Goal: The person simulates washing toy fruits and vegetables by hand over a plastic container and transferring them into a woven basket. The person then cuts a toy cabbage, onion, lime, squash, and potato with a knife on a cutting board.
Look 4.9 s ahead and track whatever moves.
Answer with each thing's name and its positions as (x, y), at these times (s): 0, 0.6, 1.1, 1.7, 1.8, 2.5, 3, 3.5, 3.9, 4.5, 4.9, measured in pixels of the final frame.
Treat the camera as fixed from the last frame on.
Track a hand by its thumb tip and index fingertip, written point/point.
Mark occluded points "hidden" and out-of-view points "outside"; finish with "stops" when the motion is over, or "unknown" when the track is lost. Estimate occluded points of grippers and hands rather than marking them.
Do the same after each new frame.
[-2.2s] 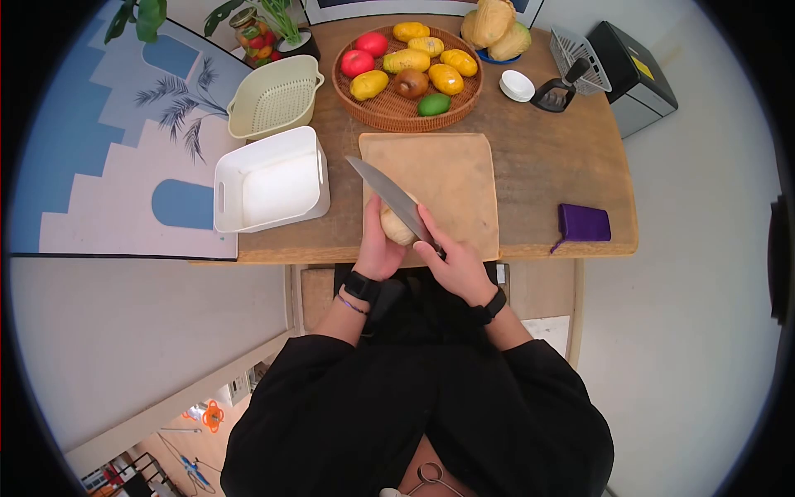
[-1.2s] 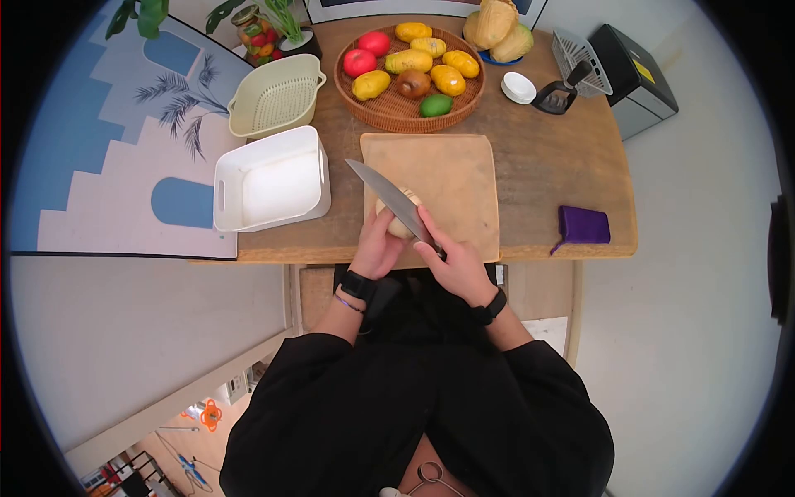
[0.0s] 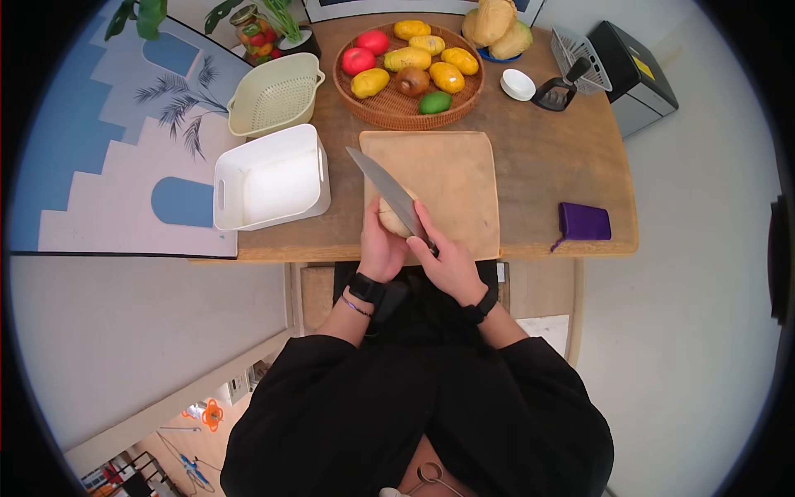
large kitchen knife: (395, 199) (400, 193) (407, 185) (410, 178) stops
left hand: (378, 197)/(405, 193) (375, 199)/(398, 193) (380, 194)/(400, 188) (393, 203)/(397, 192) (394, 204)/(400, 192) (400, 207)/(400, 193) (405, 210)/(394, 188) (398, 203)/(396, 191) (378, 197)/(395, 191) (384, 199)/(393, 189) (366, 193)/(393, 186)
right hand: (411, 242)/(420, 201) (417, 238)/(422, 202) (420, 233)/(428, 195) stops

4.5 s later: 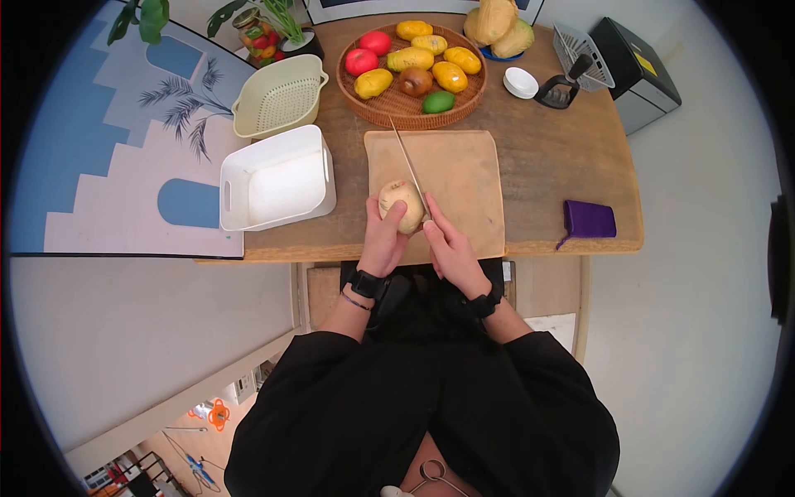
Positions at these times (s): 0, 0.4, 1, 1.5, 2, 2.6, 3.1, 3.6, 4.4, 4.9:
large kitchen knife: (412, 173) (414, 176) (418, 174) (414, 175) (416, 177) (413, 178) (400, 198) (388, 211) (395, 197) (398, 192)
left hand: (388, 198)/(398, 188) (370, 192)/(398, 185) (407, 203)/(398, 188) (390, 194)/(399, 188) (401, 201)/(394, 185) (401, 210)/(392, 182) (403, 211)/(389, 182) (409, 224)/(395, 190) (389, 214)/(387, 186) (395, 220)/(381, 185)
right hand: (426, 227)/(425, 198) (428, 226)/(425, 199) (425, 229)/(425, 204) (426, 224)/(426, 197) (424, 229)/(424, 201) (426, 233)/(425, 204) (418, 244)/(422, 205) (413, 252)/(414, 209) (415, 244)/(420, 200) (417, 239)/(421, 200)

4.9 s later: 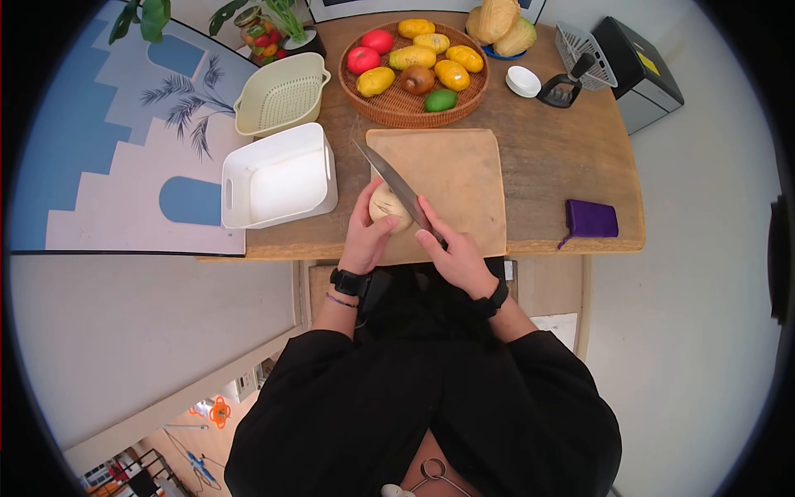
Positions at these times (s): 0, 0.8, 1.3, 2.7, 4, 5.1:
large kitchen knife: (400, 190) (408, 178) stops
left hand: (396, 218)/(383, 183) (410, 219)/(389, 184) (408, 220)/(388, 188) (403, 216)/(393, 189) (379, 194)/(391, 187) (372, 191)/(398, 188)

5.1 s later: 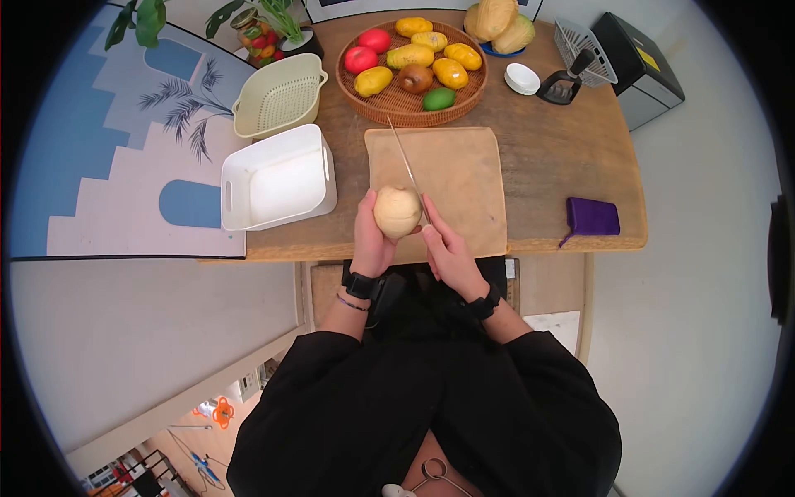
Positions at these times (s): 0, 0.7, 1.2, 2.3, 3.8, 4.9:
large kitchen knife: (410, 174) (401, 179) (405, 176) (422, 222) (427, 224) (392, 217)
round cream-colored toy vegetable: (397, 211) (394, 207) (395, 207) (348, 193) (348, 202) (400, 208)
left hand: (371, 192)/(397, 188) (382, 196)/(380, 181) (384, 198)/(380, 178) (333, 199)/(335, 164) (325, 210)/(350, 178) (370, 198)/(403, 196)
right hand: (425, 230)/(423, 199) (421, 231)/(421, 197) (423, 230)/(420, 197) (453, 261)/(447, 223) (456, 260)/(455, 221) (423, 255)/(422, 211)

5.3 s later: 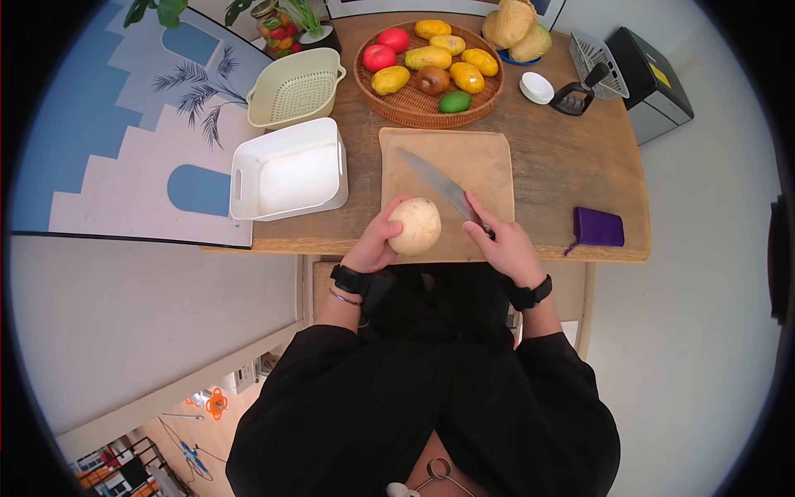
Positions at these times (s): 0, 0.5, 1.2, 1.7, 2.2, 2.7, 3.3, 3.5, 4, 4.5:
large kitchen knife: (447, 190) (400, 228) (444, 186) (409, 215) (410, 220) (429, 188) (402, 224) (434, 182) (402, 229) (435, 182)
round cream-colored toy vegetable: (414, 226) (411, 201) (409, 208) (418, 207) (418, 205) (417, 220) (416, 200) (419, 215) (418, 202) (415, 218)
left hand: (394, 213)/(419, 196) (383, 190)/(421, 187) (380, 185)/(425, 192) (385, 190)/(424, 193) (389, 189)/(428, 195) (391, 191)/(423, 196) (385, 187)/(423, 190) (389, 188)/(423, 192) (387, 188)/(429, 191) (392, 194)/(428, 199)
right hand: (469, 230)/(472, 193) (434, 263)/(431, 219) (464, 232)/(470, 193) (439, 250)/(439, 209) (443, 256)/(444, 213) (446, 234)/(450, 193) (436, 256)/(433, 216) (452, 228)/(454, 190) (442, 258)/(438, 217) (455, 224)/(459, 187)

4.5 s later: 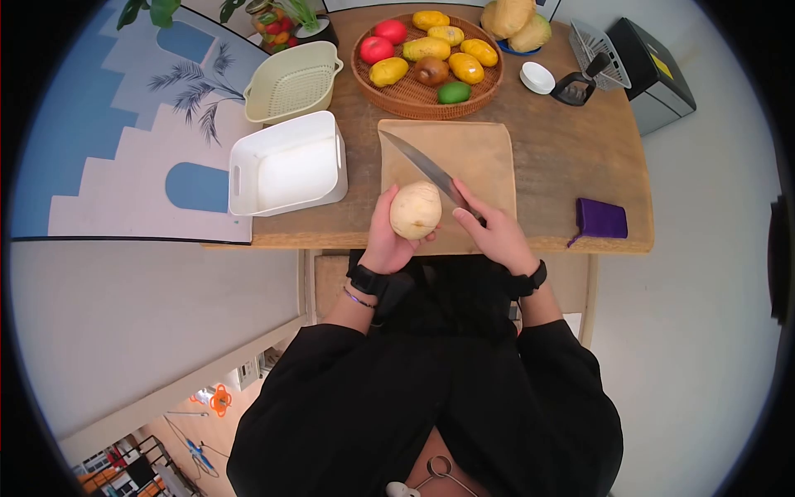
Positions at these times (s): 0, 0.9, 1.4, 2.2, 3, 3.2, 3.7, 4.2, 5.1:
large kitchen knife: (435, 174) (453, 161) (437, 173) (414, 194) (402, 219) (421, 189) (410, 218) (403, 220) (403, 219)
round cream-colored toy vegetable: (415, 210) (415, 199) (415, 205) (417, 211) (420, 194) (416, 206) (422, 193) stops
right hand: (456, 216)/(459, 179) (462, 216)/(470, 176) (451, 224)/(458, 184) (442, 236)/(443, 197) (434, 252)/(432, 211) (443, 235)/(446, 195) (446, 251)/(443, 211) (440, 249)/(435, 212) (435, 254)/(432, 214)

